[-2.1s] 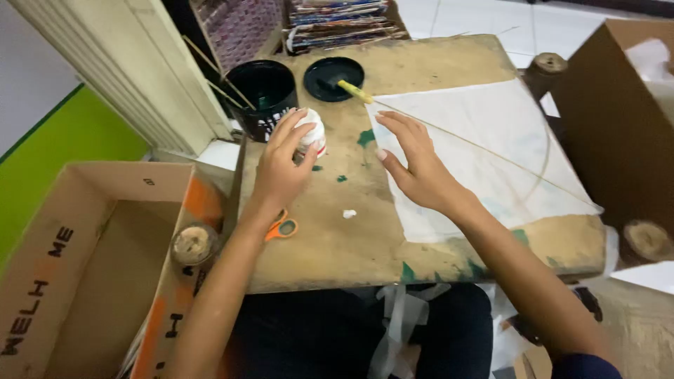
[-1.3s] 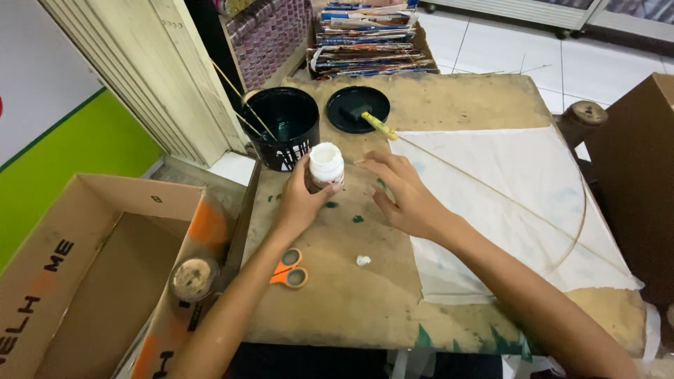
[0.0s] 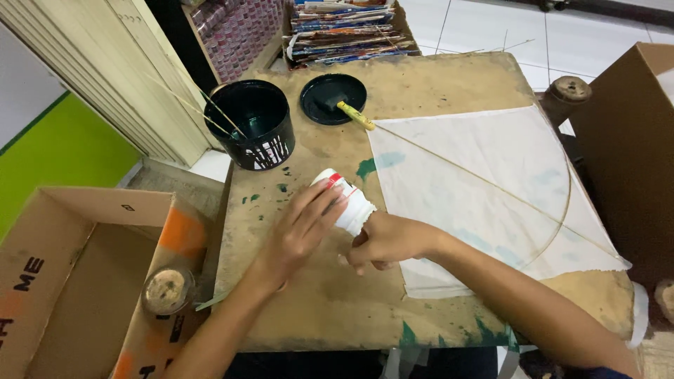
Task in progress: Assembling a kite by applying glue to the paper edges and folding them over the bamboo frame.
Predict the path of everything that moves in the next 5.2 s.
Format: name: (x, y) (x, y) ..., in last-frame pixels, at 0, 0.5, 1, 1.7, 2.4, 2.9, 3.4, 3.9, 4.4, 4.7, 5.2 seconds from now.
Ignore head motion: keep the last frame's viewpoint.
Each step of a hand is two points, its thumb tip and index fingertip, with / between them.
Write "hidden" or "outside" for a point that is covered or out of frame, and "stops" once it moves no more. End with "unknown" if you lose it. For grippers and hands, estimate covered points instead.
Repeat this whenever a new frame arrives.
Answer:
white glue jar with red label: (345, 202) (342, 196) (351, 202) (318, 183) (319, 187) (310, 184) (324, 188) (318, 187) (313, 183) (319, 187) (327, 194)
left hand: (339, 205)/(350, 196) (339, 205)/(338, 186) (348, 213)/(361, 203) (327, 203)/(301, 168) (329, 205)/(304, 171) (319, 200)/(294, 170) (327, 205)/(313, 170) (325, 205)/(305, 168) (322, 205)/(300, 167) (324, 212)/(307, 169) (328, 216)/(317, 172)
right hand: (340, 263)/(358, 274) (345, 259)/(353, 257) (347, 265)/(361, 265) (364, 245)/(343, 181) (366, 231)/(338, 187) (367, 216)/(344, 182) (366, 219)/(341, 193) (363, 229)/(340, 189) (364, 219)/(338, 183) (370, 216)/(341, 182) (367, 215)/(343, 190)

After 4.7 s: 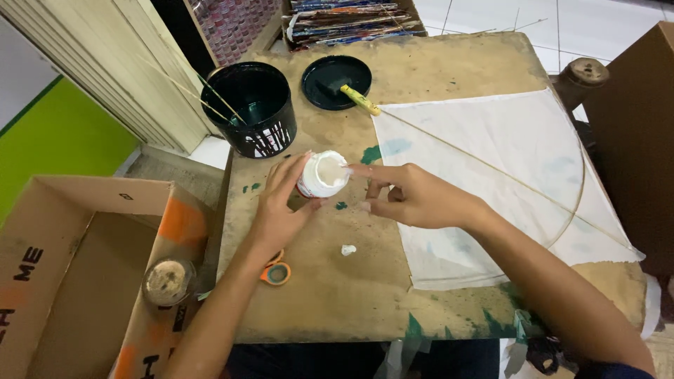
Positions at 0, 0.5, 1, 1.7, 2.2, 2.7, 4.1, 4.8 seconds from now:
white glue jar with red label: (322, 175) (330, 182) (330, 181) (328, 184) (329, 188) (331, 188) (322, 179) (305, 170)
left hand: (327, 200)/(310, 155) (332, 204)/(320, 159) (328, 203)/(320, 160) (333, 210)/(322, 162) (332, 214)/(324, 168) (331, 211)/(327, 167) (328, 202)/(315, 157) (312, 175)/(304, 158)
right hand: (374, 204)/(344, 169) (372, 203)/(347, 177) (388, 186)/(367, 148) (363, 219)/(346, 165) (367, 233)/(350, 181) (365, 235)/(351, 190) (383, 205)/(357, 174) (419, 193)/(421, 154)

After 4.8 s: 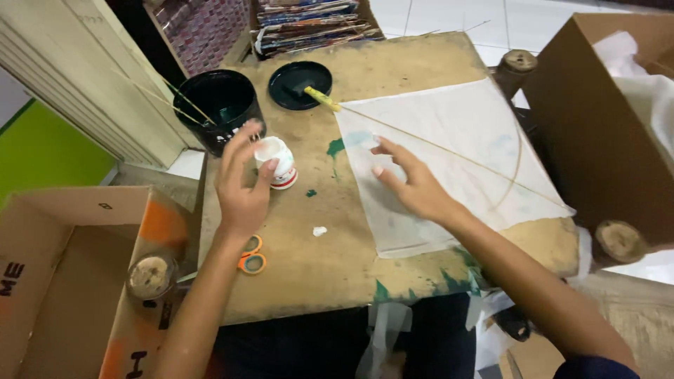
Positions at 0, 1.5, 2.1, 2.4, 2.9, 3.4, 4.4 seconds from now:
white glue jar with red label: (276, 163) (259, 152) stops
white paper kite with bamboo frame: (451, 160) (458, 160) (465, 162) (463, 164) (459, 168) (453, 166) (459, 167)
left hand: (276, 158)/(268, 143) (357, 187)/(359, 179) (351, 182)/(354, 168) (351, 182)/(347, 162) (336, 178)/(339, 162) (321, 176)/(329, 161) (324, 176)/(331, 159)
right hand: (378, 173)/(378, 139) (405, 212)/(401, 182) (396, 234)/(386, 200) (394, 245)/(383, 207) (384, 249)/(362, 208) (403, 264)/(373, 220) (393, 193)/(379, 165)

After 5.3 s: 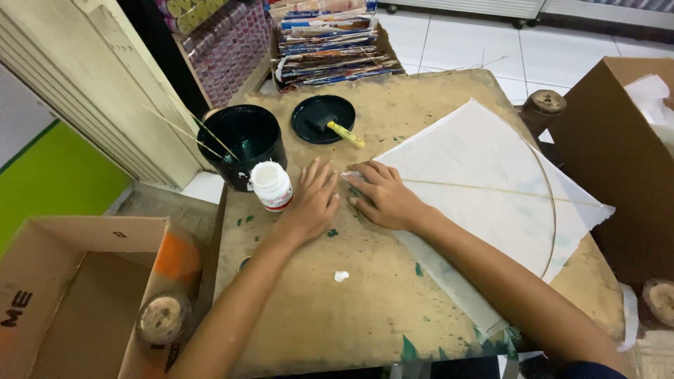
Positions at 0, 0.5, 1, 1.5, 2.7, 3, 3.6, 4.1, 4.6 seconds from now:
right hand: (354, 202)/(345, 179) (354, 202)/(346, 179) (352, 201)/(346, 180) (358, 201)/(350, 186) (362, 210)/(360, 180) (352, 213)/(356, 180) (363, 227)/(368, 199) (346, 218)/(348, 182) (347, 217)/(354, 176)

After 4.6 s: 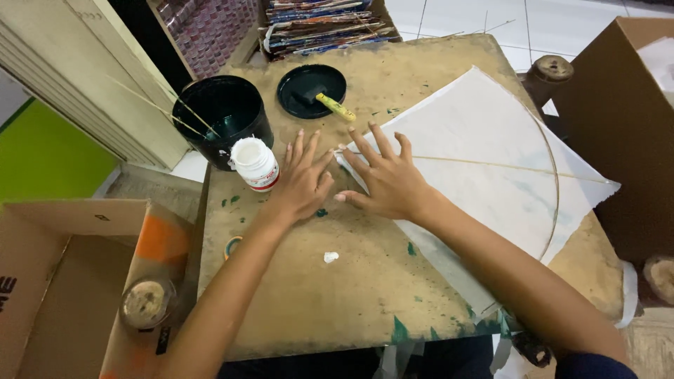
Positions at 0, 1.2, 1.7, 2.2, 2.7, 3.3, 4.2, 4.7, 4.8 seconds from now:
left hand: (327, 177)/(332, 153) (347, 173)/(334, 151) (330, 174)/(334, 150) (327, 177)/(333, 150) (330, 179)/(335, 150) (333, 177)/(335, 150) (334, 171)/(334, 144) (344, 166)/(336, 130) (339, 166)/(331, 132)
right hand: (340, 196)/(347, 152) (384, 249)/(381, 198) (338, 195)/(342, 157) (333, 197)/(344, 156) (363, 198)/(356, 156) (374, 228)/(371, 189) (404, 242)/(398, 203) (412, 228)/(401, 191) (408, 217)/(399, 178)

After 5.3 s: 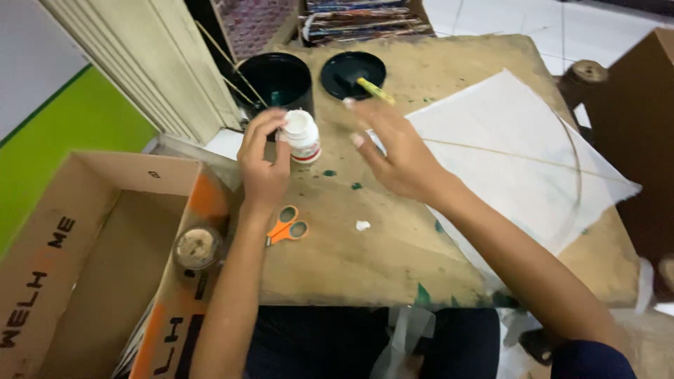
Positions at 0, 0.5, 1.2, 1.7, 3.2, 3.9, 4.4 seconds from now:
white glue jar with red label: (301, 137) (305, 138) (353, 166) (358, 168) (322, 149) stops
left hand: (285, 132)/(289, 122) (317, 147)/(289, 125) (348, 179)/(357, 149) (357, 182)/(362, 154) (323, 154)/(272, 118) (406, 200)/(421, 169) (411, 205)/(417, 168)
right hand: (355, 137)/(347, 106) (356, 150)/(345, 124) (387, 194)/(373, 173) (387, 198)/(376, 181) (416, 169)/(399, 141) (428, 235)/(422, 205) (427, 232)/(424, 205)

